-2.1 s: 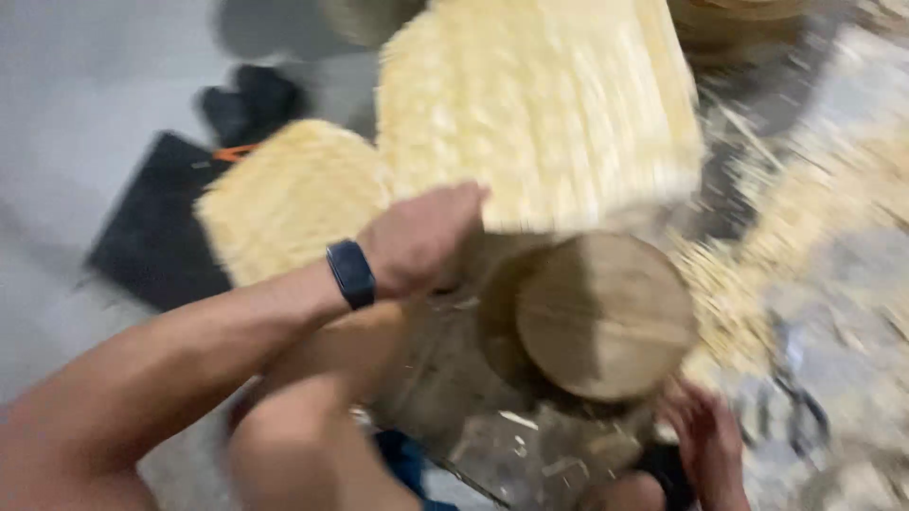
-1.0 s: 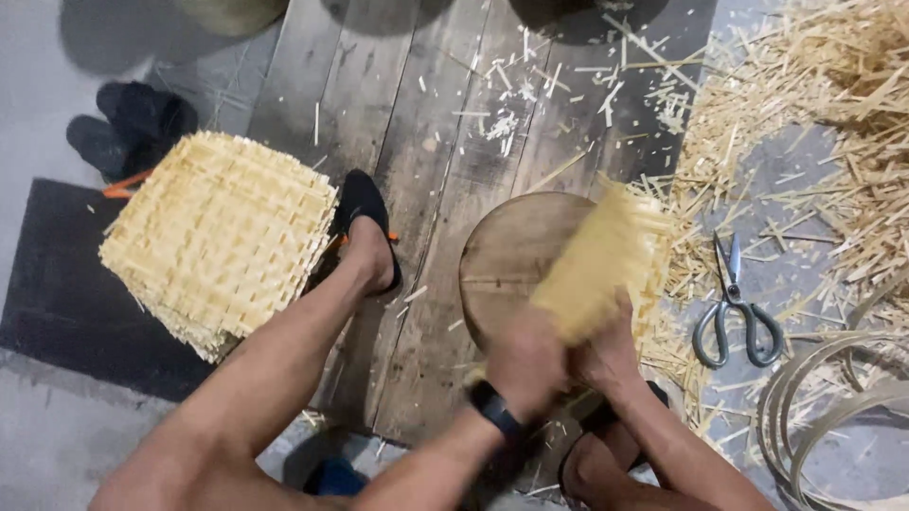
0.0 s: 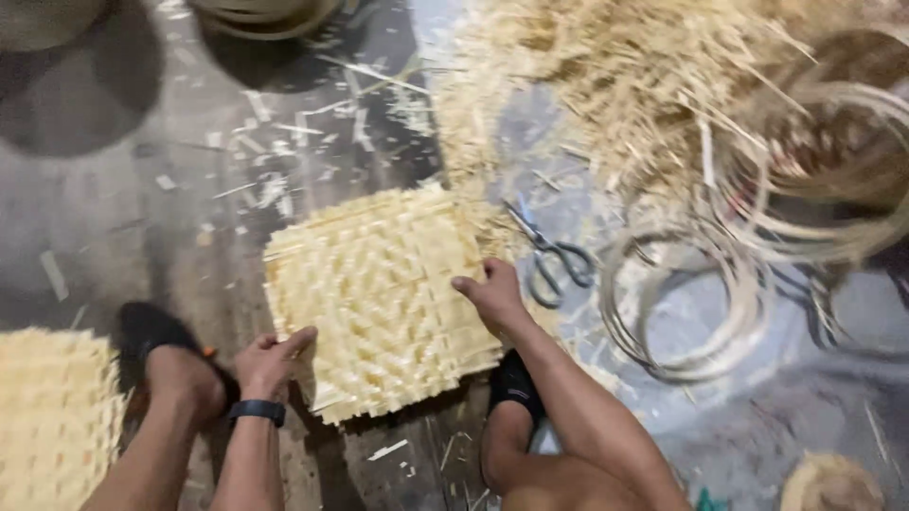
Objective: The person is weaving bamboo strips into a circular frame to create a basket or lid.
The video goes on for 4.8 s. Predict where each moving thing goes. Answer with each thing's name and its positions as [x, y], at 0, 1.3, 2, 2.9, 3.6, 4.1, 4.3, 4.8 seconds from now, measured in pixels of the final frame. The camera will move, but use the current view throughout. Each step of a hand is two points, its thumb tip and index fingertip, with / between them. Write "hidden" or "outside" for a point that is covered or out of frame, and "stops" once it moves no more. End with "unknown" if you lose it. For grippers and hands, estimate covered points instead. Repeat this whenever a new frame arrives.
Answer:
thin bamboo hoop: hidden [489, 308] [405, 260] [401, 259] [419, 313] [419, 349] [413, 320] [414, 339]
left hand: [306, 333]/[290, 342] [302, 230]/[346, 229] [236, 268]/[252, 291] [258, 304]/[294, 315] [275, 303]/[303, 317] [282, 285]/[306, 316] [268, 313]/[299, 329] [268, 305]/[275, 334]
right hand: [454, 279]/[488, 280] [667, 345]/[635, 327] [519, 211]/[507, 176] [528, 221]/[494, 227] [526, 243]/[507, 263] [511, 246]/[525, 281] [511, 239]/[499, 268] [498, 248]/[496, 269]

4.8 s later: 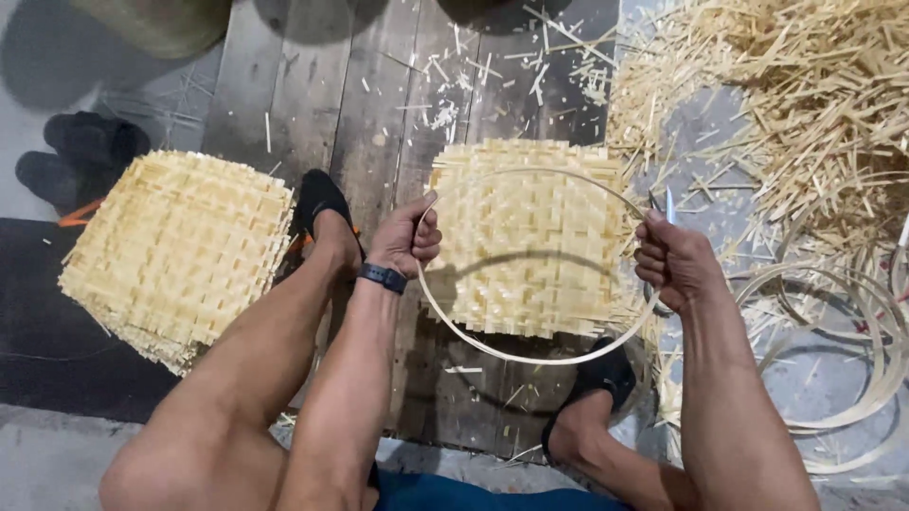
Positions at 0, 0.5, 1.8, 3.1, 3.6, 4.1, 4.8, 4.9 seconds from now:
woven bamboo mat: [525, 237] [525, 237] [525, 237] [529, 237] [527, 238] [511, 241] [507, 244] [512, 234]
thin bamboo hoop: [540, 265] [537, 213] [524, 241] [526, 248] [525, 247] [511, 246] [507, 247] [512, 232]
left hand: [431, 191]/[428, 216] [419, 191]/[438, 209] [438, 246]/[434, 236] [521, 158]/[510, 175] [498, 147]/[485, 154] [418, 185]/[418, 192] [408, 217]/[425, 227] [395, 215]/[408, 218]
right hand: [654, 211]/[641, 233] [651, 222]/[647, 203] [605, 244]/[614, 238] [552, 158]/[553, 173] [586, 180]/[582, 204] [647, 183]/[647, 197] [595, 229]/[574, 241] [619, 222]/[597, 230]

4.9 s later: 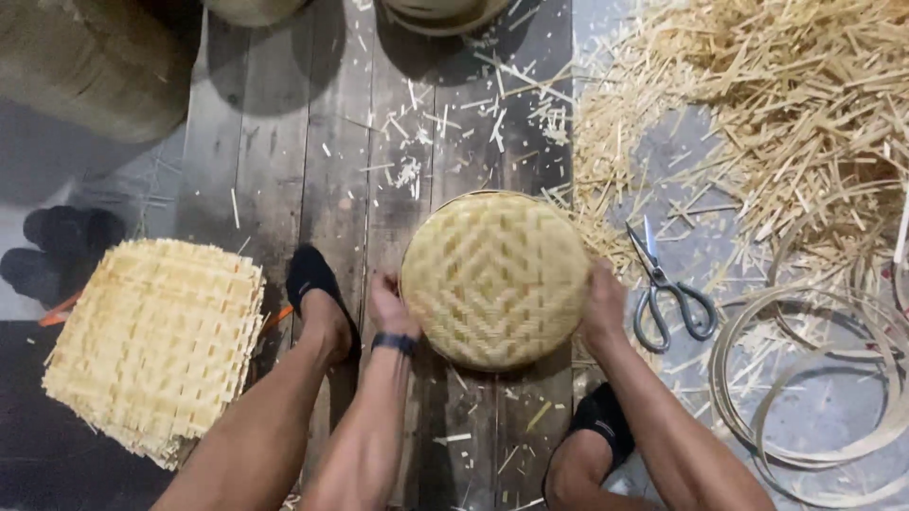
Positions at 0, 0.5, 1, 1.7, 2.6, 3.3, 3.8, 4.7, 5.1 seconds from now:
woven bamboo mat: [494, 281] [505, 304] [491, 301] [495, 314] [498, 318] [487, 310] [497, 325] hidden hidden
round wooden mold: hidden [503, 301] [490, 296] [493, 311] [496, 311] [484, 307] [496, 322] [479, 328] [485, 326]
thin bamboo hoop: [494, 280] [505, 301] [491, 297] [495, 311] [498, 312] [487, 308] [499, 323] [481, 329] [488, 327]
metal scissors: [662, 287] [662, 287] [630, 307] [579, 278] [592, 295] [596, 285] [580, 279] [580, 287] [565, 283]
left hand: [376, 270]/[391, 271] [414, 264]/[402, 264] [539, 293]/[487, 252] [542, 321]/[511, 259] [530, 351]/[530, 288] [544, 330]/[486, 285] [539, 366]/[507, 301] [478, 391]/[502, 329] [542, 333]/[488, 276]
right hand: [603, 263]/[583, 270] [621, 307]/[620, 300] [629, 346]/[633, 336] [588, 292]/[620, 280] [593, 318]/[626, 303] [598, 307]/[623, 302] [588, 304]/[613, 297] [594, 302]/[608, 292] [565, 312]/[599, 292]

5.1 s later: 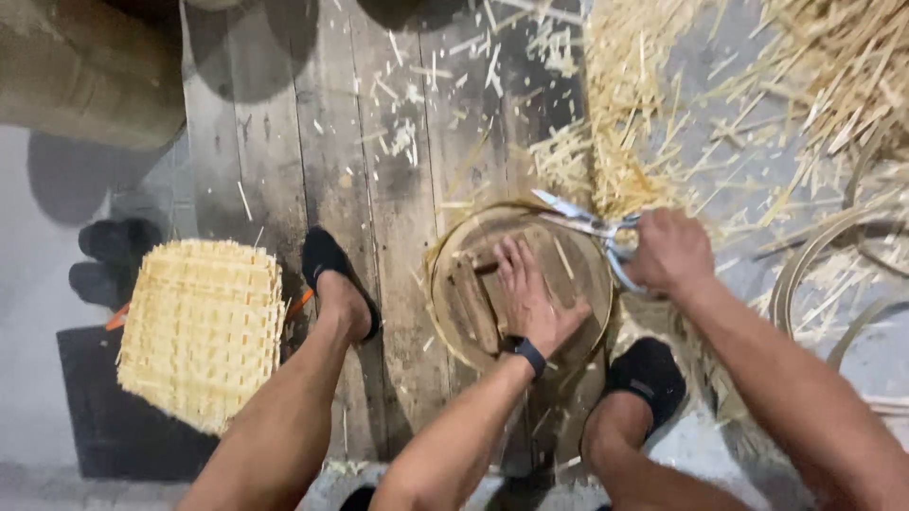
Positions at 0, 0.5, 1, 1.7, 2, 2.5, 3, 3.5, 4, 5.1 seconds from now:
round wooden mold: [520, 288] [516, 292] [511, 287] [514, 285] [519, 282] [518, 293] [521, 297] [535, 307] [535, 307] [533, 275]
thin bamboo hoop: [520, 290] [515, 296] [508, 291] [512, 290] [516, 288] [516, 296] [520, 299] [533, 303] [537, 310] [525, 288]
metal scissors: [599, 231] [622, 243] [618, 238] [612, 227] [603, 222] [616, 230] [618, 233] [697, 208] stops
left hand: [584, 289]/[513, 235] [567, 334]/[536, 247] [566, 305]/[520, 253] [571, 334]/[529, 262] [553, 357]/[539, 280] [515, 370]/[545, 304] [502, 364]/[542, 319] [545, 201]/[538, 205] [511, 206]/[499, 214] [485, 334]/[479, 327]
right hand: [612, 262]/[654, 233] [635, 256]/[663, 248] [634, 257]/[662, 240] [639, 244]/[660, 232] [618, 240]/[655, 224] [647, 249]/[664, 239] [650, 254]/[661, 241] [651, 263]/[678, 248] [609, 304]/[624, 297] [614, 303]/[629, 286]

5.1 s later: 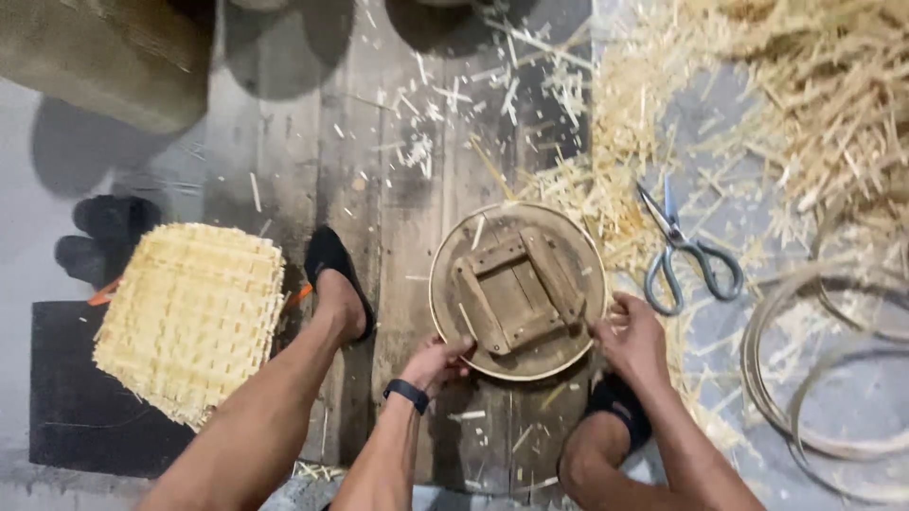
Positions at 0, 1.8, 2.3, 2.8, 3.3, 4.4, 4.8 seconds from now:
round wooden mold: [517, 291] [585, 269] [531, 274] [426, 284] hidden hidden hidden
thin bamboo hoop: [517, 291] outside outside outside hidden hidden hidden
woven bamboo mat: [192, 315] [202, 321] [201, 312] outside [496, 279] [487, 281] [475, 273]
left hand: [466, 343]/[461, 337] [303, 346]/[244, 326] [297, 344]/[254, 326] [101, 287]/[97, 265] [459, 341]/[441, 316] [424, 283]/[420, 274] [467, 299]/[430, 250]

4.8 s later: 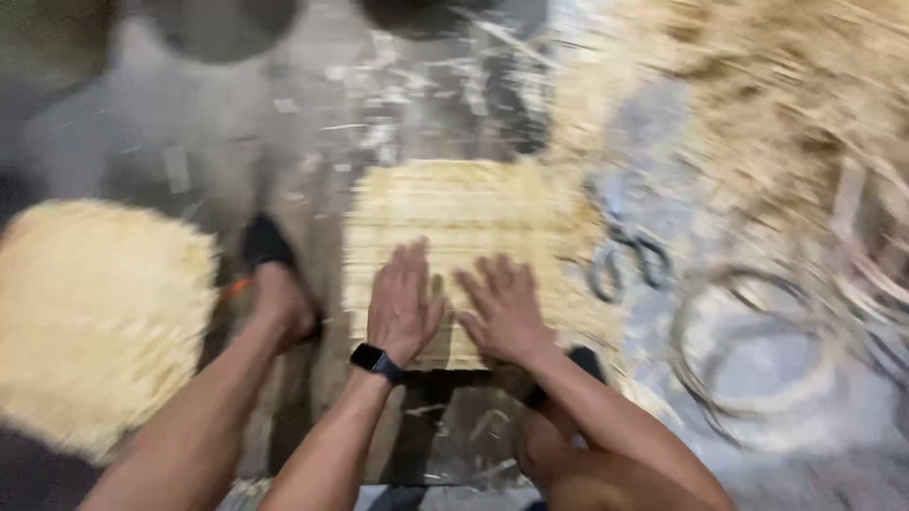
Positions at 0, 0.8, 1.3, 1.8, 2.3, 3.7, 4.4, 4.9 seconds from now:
thin bamboo hoop: hidden [751, 246] [520, 238] [505, 322] [547, 317] [511, 109] [552, 402] [492, 167]
left hand: [430, 289]/[397, 237] [451, 265]/[422, 228] [366, 216]/[399, 217] [441, 246]/[457, 268] [428, 247]/[429, 284] [349, 248]/[393, 223] [432, 191]/[438, 283] [339, 190]/[369, 221]
right hand: [462, 312]/[464, 267] [741, 360]/[734, 340] [648, 205]/[646, 163] [501, 237]/[516, 223] [460, 240]/[532, 237] [616, 191]/[592, 192] [444, 282]/[447, 272] [631, 158]/[627, 125]

